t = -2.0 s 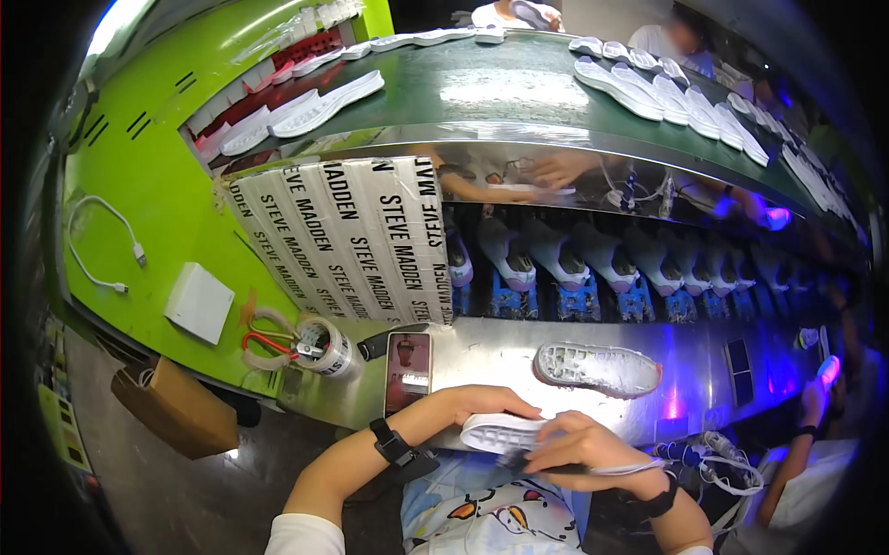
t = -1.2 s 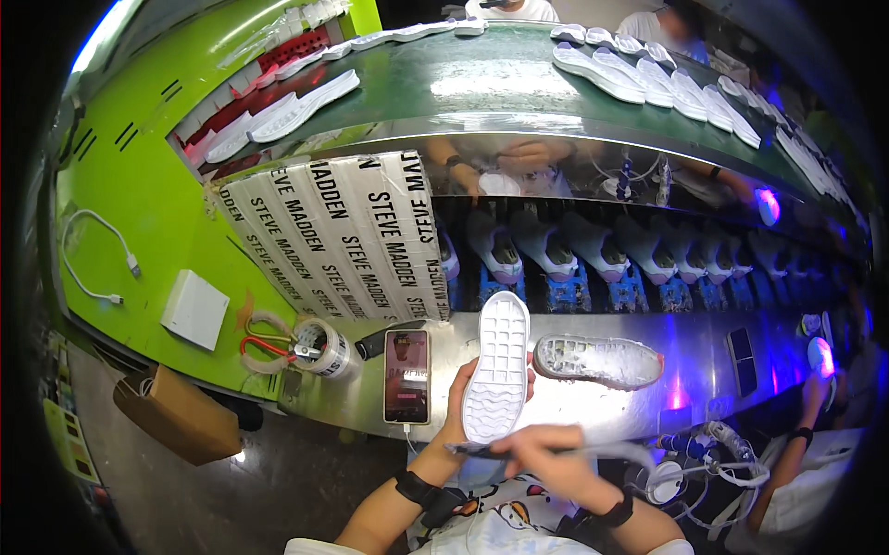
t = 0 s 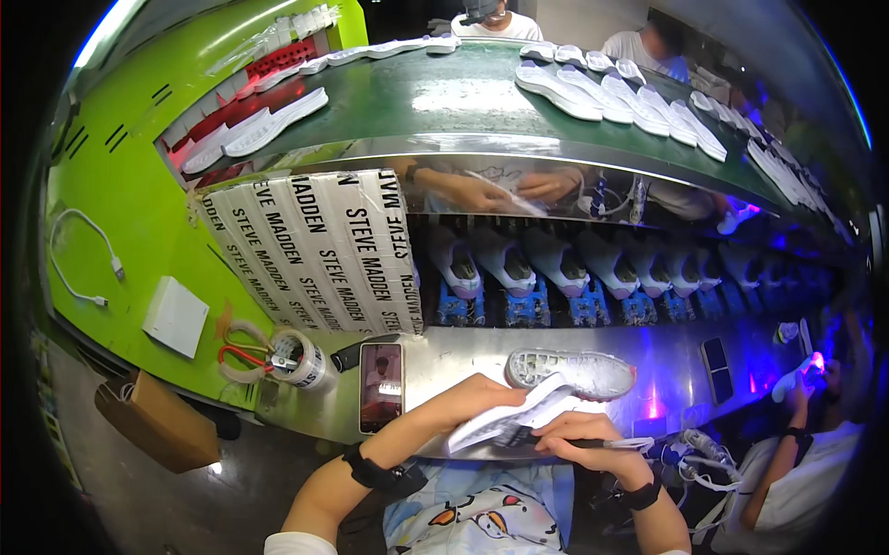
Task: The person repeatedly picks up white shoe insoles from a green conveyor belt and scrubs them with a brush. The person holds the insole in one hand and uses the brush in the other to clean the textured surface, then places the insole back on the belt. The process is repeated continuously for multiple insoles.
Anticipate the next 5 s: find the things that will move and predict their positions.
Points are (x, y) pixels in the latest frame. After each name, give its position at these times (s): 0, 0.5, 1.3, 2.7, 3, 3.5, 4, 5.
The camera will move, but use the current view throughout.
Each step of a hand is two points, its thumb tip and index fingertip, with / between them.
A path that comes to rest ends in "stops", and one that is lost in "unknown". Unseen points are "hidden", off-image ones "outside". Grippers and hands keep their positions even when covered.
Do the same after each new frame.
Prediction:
black brush with hose: (563, 441) (646, 449) (672, 417) (534, 476) (589, 444) (559, 434) (549, 448) (622, 442)
white shoe sole: (514, 413) (357, 135) (326, 93) stops
white shoe sole: (558, 92) (558, 92) (556, 68) (535, 434) (526, 426) (525, 389) (503, 376) (545, 406)
left hand: (520, 397)/(521, 407) (387, 164)/(434, 154) (532, 58)/(517, 54) (532, 410)/(541, 419) (511, 384)/(537, 400) (516, 389)/(553, 378) (492, 370)/(537, 369) (586, 387)/(583, 397)
right hand: (556, 443)/(548, 442) (694, 445)/(649, 452) (671, 428)/(675, 407) (532, 480)/(516, 471) (583, 459)/(573, 441) (559, 437)/(560, 419) (545, 441)/(528, 444) (611, 449)/(602, 446)

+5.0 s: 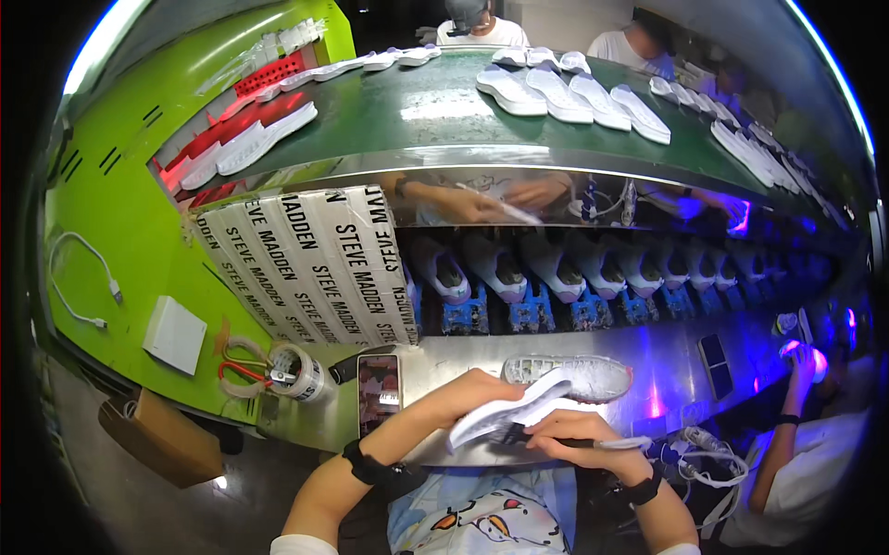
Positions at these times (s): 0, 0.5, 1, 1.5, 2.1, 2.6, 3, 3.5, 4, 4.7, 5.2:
black brush with hose: (556, 440) hidden hidden hidden (223, 550) (350, 455) (384, 461) (410, 435) (369, 438) (397, 445) (444, 437)
white shoe sole: (511, 409) (337, 99) (221, 178) stops
white shoe sole: (510, 92) (510, 92) (510, 92) (459, 112) (335, 418) (423, 385) (458, 432) (432, 400) (412, 380) (442, 398) (432, 409)
left hand: (522, 390)/(525, 399) (240, 3)/outside unknown

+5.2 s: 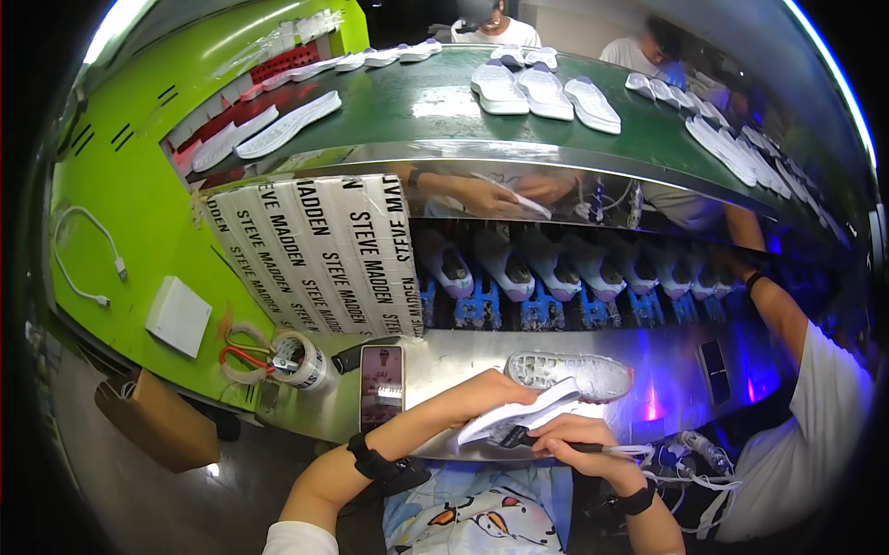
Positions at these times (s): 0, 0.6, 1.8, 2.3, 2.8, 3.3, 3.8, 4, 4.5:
black brush with hose: (556, 443) (641, 400) (503, 457) (514, 480) (563, 496) (533, 466) (555, 459) (565, 469) (581, 462)
white shoe sole: (520, 412) (352, 109) stops
white shoe sole: (497, 87) (497, 87) (487, 416) (508, 396) (507, 464) (516, 395) (520, 388) (548, 408) (566, 422)
left hand: (531, 398)/(534, 402) (409, 121)/(449, 110) (453, 412)/(485, 408) (475, 388)/(517, 391) (528, 432)/(535, 452) (496, 392)/(536, 380) (492, 378)/(537, 375) (526, 394)/(559, 398) (575, 403)/(580, 404)
right hand: (551, 442)/(542, 447) (669, 395)/(650, 385) (500, 459)/(494, 448) (515, 486)/(501, 474) (562, 504)/(546, 497) (530, 470)/(524, 459) (552, 457)/(540, 465) (554, 470)/(550, 471) (572, 468)/(568, 465)

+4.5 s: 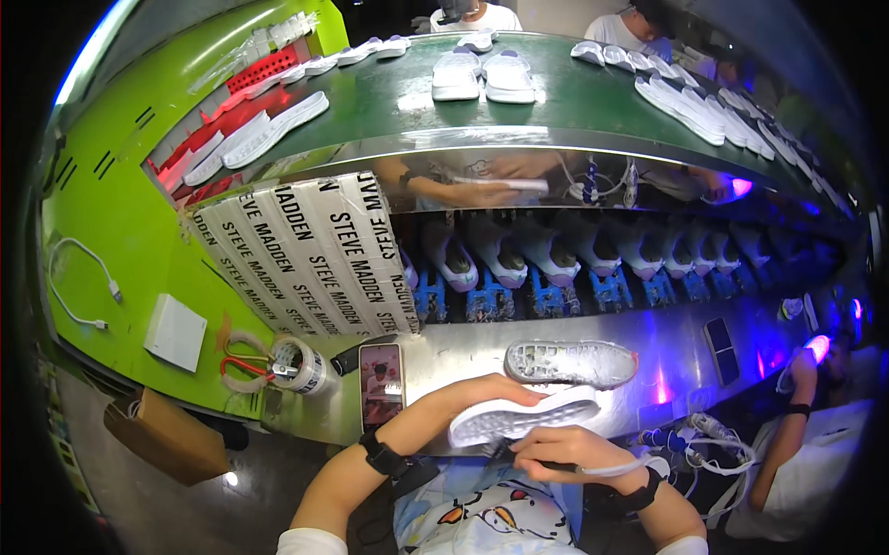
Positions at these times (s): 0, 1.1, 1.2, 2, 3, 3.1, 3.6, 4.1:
black brush with hose: (539, 461) (636, 406) (638, 404) (524, 428) (524, 474) (556, 455) (514, 441) (531, 439)
white shoe sole: (525, 418) (281, 131) stops
white shoe sole: (456, 76) (456, 76) (435, 67) (490, 404) (489, 448) (496, 431) (486, 387) (492, 373)
left hand: (533, 398)/(542, 399) (476, 92)/(460, 79) (465, 78)/(445, 67) (454, 395)/(493, 392) (505, 414)/(518, 427) (485, 392)/(508, 408) (465, 381)/(501, 368) (467, 359)/(514, 357)
right hand: (529, 466)/(526, 463) (625, 418)/(635, 395) (630, 416)/(639, 394) (509, 440)/(507, 425) (529, 478)/(513, 472) (546, 464)/(534, 453) (503, 438)/(499, 421) (519, 430)/(503, 439)

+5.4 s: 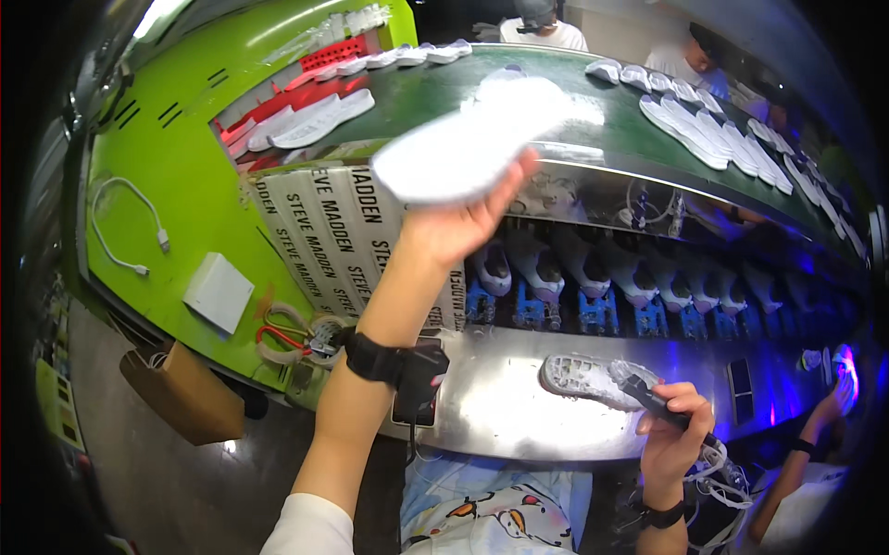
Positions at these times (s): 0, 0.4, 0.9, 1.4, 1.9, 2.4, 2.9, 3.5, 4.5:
black brush with hose: (667, 409) (660, 411) (664, 411) (676, 396) (678, 393) (680, 379) (584, 421) (586, 443) (591, 403)
white shoe sole: (469, 142) (343, 43) (343, 43) (414, 73) (401, 90) (383, 93) stops
white shoe sole: (503, 82) (503, 82) (503, 82) (503, 82) (503, 82) (500, 95) (559, 390) (562, 391) (530, 367)
left hand: (466, 146)/(512, 139) (557, 96)/(539, 93) (459, 58)/(434, 55) (418, 113)/(377, 77) (444, 94)/(432, 90) (489, 94)/(479, 78) (535, 374)/(571, 377) (548, 364)/(574, 379) (528, 361)/(566, 352)
right hand: (707, 410)/(668, 409) (649, 423)/(665, 399) (660, 426)/(661, 397) (676, 407)/(684, 384) (682, 402)/(686, 382) (686, 381)/(683, 370) (577, 424)/(581, 408) (571, 457)/(558, 442) (577, 407)/(575, 386)

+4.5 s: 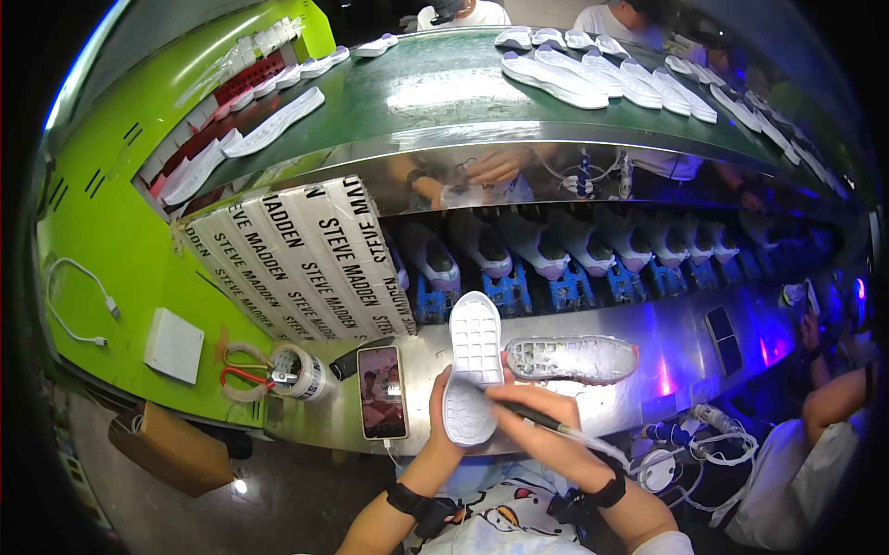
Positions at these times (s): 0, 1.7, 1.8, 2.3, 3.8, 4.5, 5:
black brush with hose: (517, 408) (709, 460) (684, 487) (662, 436) (481, 395) (489, 434) (508, 365)
white shoe sole: (472, 368) (263, 133) stops
white shoe sole: (553, 80) (553, 80) (553, 80) (514, 48) (467, 378) (465, 418) (470, 371)
left hand: (450, 369)/(492, 351) (343, 56)/(396, 54) outside/(457, 39) (515, 42)/(473, 57) (433, 374)/(464, 368) (492, 393)/(500, 410) (444, 367)/(482, 351)
right hand: (500, 414)/(495, 393) (713, 466)/(693, 446) (667, 501)/(686, 462) (654, 457)/(659, 418) (470, 407)/(463, 388) (489, 450)/(473, 442) (501, 372)/(503, 353)

